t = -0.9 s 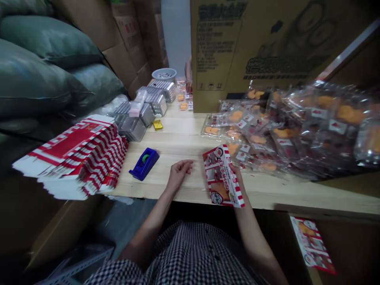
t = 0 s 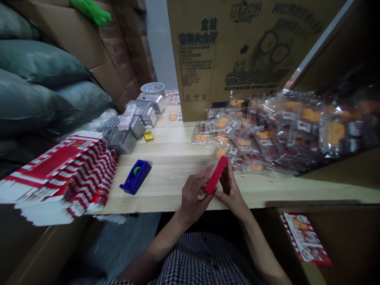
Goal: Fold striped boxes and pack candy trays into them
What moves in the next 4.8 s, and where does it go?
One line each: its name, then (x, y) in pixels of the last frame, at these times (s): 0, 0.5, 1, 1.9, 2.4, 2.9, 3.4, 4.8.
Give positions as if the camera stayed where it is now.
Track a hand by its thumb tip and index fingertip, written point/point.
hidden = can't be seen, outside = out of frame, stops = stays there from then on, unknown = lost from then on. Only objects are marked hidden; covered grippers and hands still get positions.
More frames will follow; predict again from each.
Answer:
red and white striped candy box: (215, 176) (219, 181) (207, 184) (205, 193) (201, 194) (206, 195) (215, 196) (215, 174)
left hand: (213, 190)/(210, 181) (215, 202)/(213, 172) (208, 192)/(206, 162) (190, 201)/(193, 200) (188, 201)/(191, 201) (189, 201)/(189, 202) (196, 202)/(194, 198) (196, 192)/(203, 183)
right hand: (213, 193)/(228, 159) (209, 199)/(231, 161) (200, 204)/(208, 163) (200, 214)/(186, 189) (200, 217)/(185, 192) (198, 222)/(184, 194) (204, 226)/(192, 195) (233, 185)/(213, 169)

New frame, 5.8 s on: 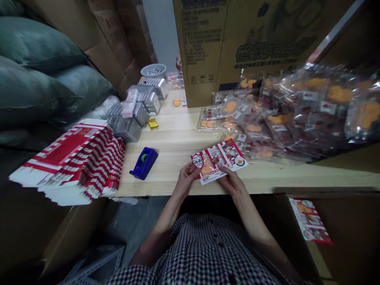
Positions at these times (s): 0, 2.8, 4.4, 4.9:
red and white striped candy box: (218, 161) hidden (206, 157) (206, 157)
right hand: (219, 166)/(222, 160) (225, 186)/(228, 176) (227, 195)/(220, 173) (223, 182)/(219, 166)

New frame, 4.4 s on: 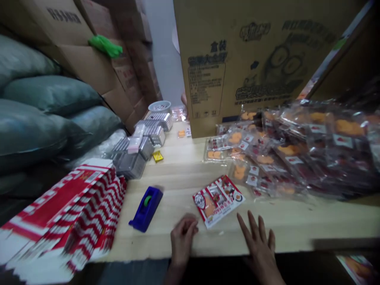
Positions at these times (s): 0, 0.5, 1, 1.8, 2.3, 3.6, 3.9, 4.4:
scissors with red and yellow handles: hidden hidden hidden outside hidden outside (220, 223) outside
right hand: (251, 248)/(239, 216) (244, 229)/(237, 206) outside outside unknown

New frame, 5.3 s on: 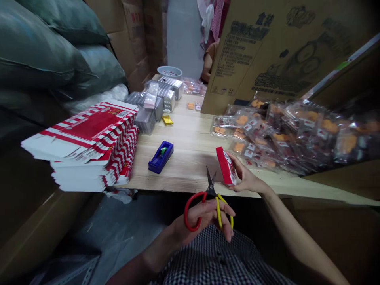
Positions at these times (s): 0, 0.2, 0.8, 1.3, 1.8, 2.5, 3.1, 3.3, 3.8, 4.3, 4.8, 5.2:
red and white striped candy box: (227, 167) (223, 171) (225, 181) (229, 176) (227, 166) (237, 166) (235, 170) (233, 170) (229, 169) (226, 181) (229, 182) (229, 181)
scissors with red and yellow handles: (210, 202) (204, 203) (206, 205) (209, 183) (279, 177) (300, 187) stops
left hand: (214, 200)/(236, 217) (207, 201)/(229, 218) (211, 200)/(224, 225) (219, 178)/(224, 193) (285, 178)/(281, 173) (314, 171)/(315, 172) (235, 171)/(225, 158) (236, 172)/(226, 155) (223, 164)/(216, 162) (216, 173)/(211, 176) (219, 177)/(218, 176) (221, 176)/(221, 171)
right hand: (228, 189)/(226, 153) (224, 192)/(222, 155) (226, 203)/(227, 164) (230, 194)/(234, 160) (220, 180)/(220, 162) (230, 172)/(233, 156) (226, 186)/(238, 154) (230, 187)/(234, 153) (233, 177)/(232, 154) (219, 195)/(218, 167) (229, 200)/(222, 169) (231, 200)/(224, 167)

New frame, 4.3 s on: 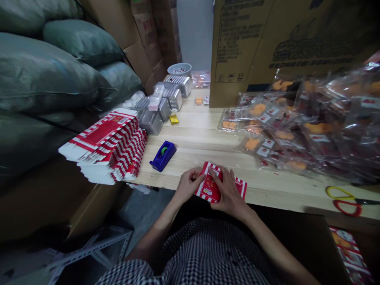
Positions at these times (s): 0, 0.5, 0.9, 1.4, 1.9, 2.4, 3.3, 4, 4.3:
red and white striped candy box: (220, 185) (222, 187) (221, 186) (224, 190) (225, 191) (229, 193) (229, 182) (235, 177) (246, 181)
left hand: (207, 176)/(204, 178) (207, 181)/(210, 179) (209, 180)/(212, 174) (209, 185)/(210, 176) (208, 186)/(209, 175) (208, 193)/(209, 178) (207, 175)/(208, 176) unknown
right hand: (213, 200)/(210, 169) (223, 207)/(213, 172) (223, 207)/(214, 170) (225, 209)/(212, 177) (225, 211)/(213, 178) (228, 210)/(212, 182) (224, 198)/(214, 172) (229, 189)/(220, 166) (239, 191)/(237, 167)

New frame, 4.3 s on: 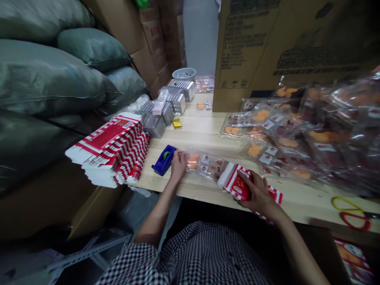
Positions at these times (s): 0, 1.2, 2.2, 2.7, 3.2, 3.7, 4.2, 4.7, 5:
red and white striped candy box: (250, 189) (247, 202) (245, 199) (248, 193) (245, 190) (251, 191) (247, 190) (243, 189) (251, 190)
clear plastic candy tray: (203, 165) (214, 163) (210, 163) (207, 145) (197, 163) (201, 163) stops
left hand: (182, 153)/(182, 153) (222, 205)/(236, 210) (215, 175)/(225, 156) (201, 143)/(195, 140) (185, 164)/(183, 163) (190, 166)/(187, 164) (216, 179)/(215, 171) (226, 180)/(219, 176) (209, 173)/(210, 153)
right hand: (242, 199)/(241, 174) (253, 229)/(242, 180) (238, 219)/(236, 181) (240, 208)/(240, 174) (236, 203)/(236, 171) (237, 201)/(243, 173) (237, 205)/(246, 173) (225, 200)/(227, 170) (233, 196)/(238, 168)

